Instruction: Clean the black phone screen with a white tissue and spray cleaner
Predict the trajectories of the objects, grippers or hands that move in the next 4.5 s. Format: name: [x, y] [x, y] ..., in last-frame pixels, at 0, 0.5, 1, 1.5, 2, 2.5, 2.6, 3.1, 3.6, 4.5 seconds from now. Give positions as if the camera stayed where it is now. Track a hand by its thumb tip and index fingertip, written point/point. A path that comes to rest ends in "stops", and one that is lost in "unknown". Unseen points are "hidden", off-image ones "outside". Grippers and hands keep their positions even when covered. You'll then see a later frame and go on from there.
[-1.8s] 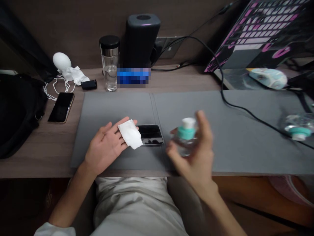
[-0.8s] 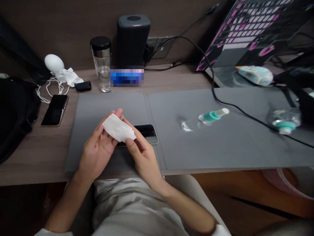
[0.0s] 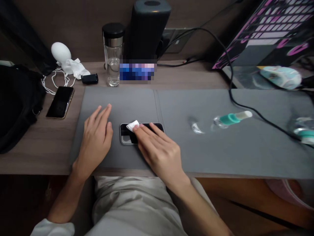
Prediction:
folded white tissue: [134, 127] [131, 128] [126, 129] [126, 131] [126, 129] [132, 129] [134, 130] [136, 126] [140, 125] [157, 128]
left hand: [111, 124]/[114, 106] [129, 146]/[125, 118] [125, 143]/[125, 120] [128, 148]/[124, 116] [130, 147]/[124, 118] [129, 145]/[125, 122] stops
right hand: [142, 141]/[133, 126] [132, 150]/[127, 128] [123, 151]/[118, 131] [121, 155]/[118, 135] [120, 152]/[120, 132] [128, 150]/[126, 129] [132, 151]/[129, 129] [131, 147]/[130, 124] [140, 142]/[135, 123] [157, 147]/[154, 127]

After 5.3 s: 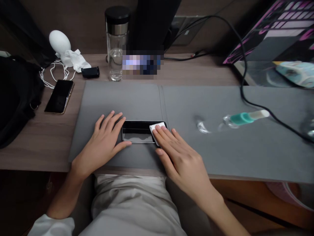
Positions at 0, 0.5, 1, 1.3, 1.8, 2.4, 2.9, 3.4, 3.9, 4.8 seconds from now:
folded white tissue: [158, 129] [155, 124] [147, 130] [143, 123] [142, 134] [135, 127] [131, 130] [128, 124] [128, 123] [127, 128]
right hand: [158, 150]/[154, 129] [150, 145]/[148, 124] [142, 154]/[141, 132] [136, 145]/[137, 123] [135, 159]/[137, 135] [128, 152]/[129, 127] [127, 153]/[124, 130] [122, 146]/[121, 126] [120, 146]/[121, 125] [119, 156]/[121, 132]

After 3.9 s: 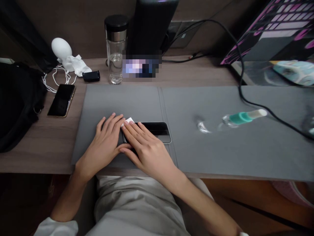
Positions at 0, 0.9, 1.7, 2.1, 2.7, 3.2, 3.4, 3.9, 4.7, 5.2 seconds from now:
folded white tissue: [129, 125] [128, 130] [131, 134] [142, 132] [156, 128] [160, 126] stops
right hand: [122, 147]/[122, 127] [121, 157]/[122, 133] [130, 156]/[125, 139] [145, 151]/[138, 134] [158, 144]/[152, 127] [161, 142]/[157, 125] stops

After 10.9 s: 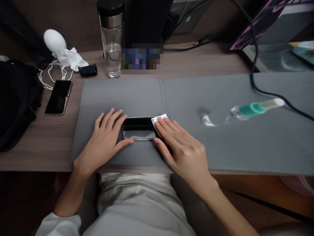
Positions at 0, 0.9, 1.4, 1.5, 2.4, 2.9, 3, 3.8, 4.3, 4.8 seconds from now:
folded white tissue: [159, 121] [160, 121] [160, 121] [160, 121] [160, 128] [157, 125] [157, 127] [151, 122] [146, 130] [141, 130]
right hand: [156, 139]/[154, 121] [156, 139]/[154, 121] [156, 139]/[154, 121] [156, 139]/[154, 121] [155, 147]/[154, 129] [151, 147]/[152, 126] [152, 148]/[152, 128] [148, 142]/[145, 122] [142, 152]/[142, 130] [135, 154]/[135, 134]

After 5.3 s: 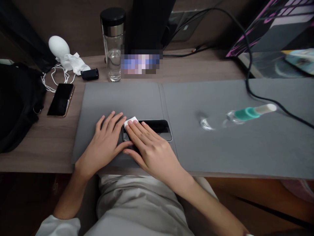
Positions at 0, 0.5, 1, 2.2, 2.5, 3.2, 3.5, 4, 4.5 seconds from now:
folded white tissue: [132, 124] [130, 133] [127, 122] [146, 123] [161, 124] [161, 122] [163, 130] [146, 133] [129, 134]
right hand: [125, 148]/[126, 127] [119, 174]/[124, 137] [115, 152]/[119, 126] [143, 143]/[141, 121] [160, 142]/[157, 121] [157, 142]/[156, 120] [157, 154]/[160, 131] [140, 164]/[142, 135] [134, 158]/[122, 139]

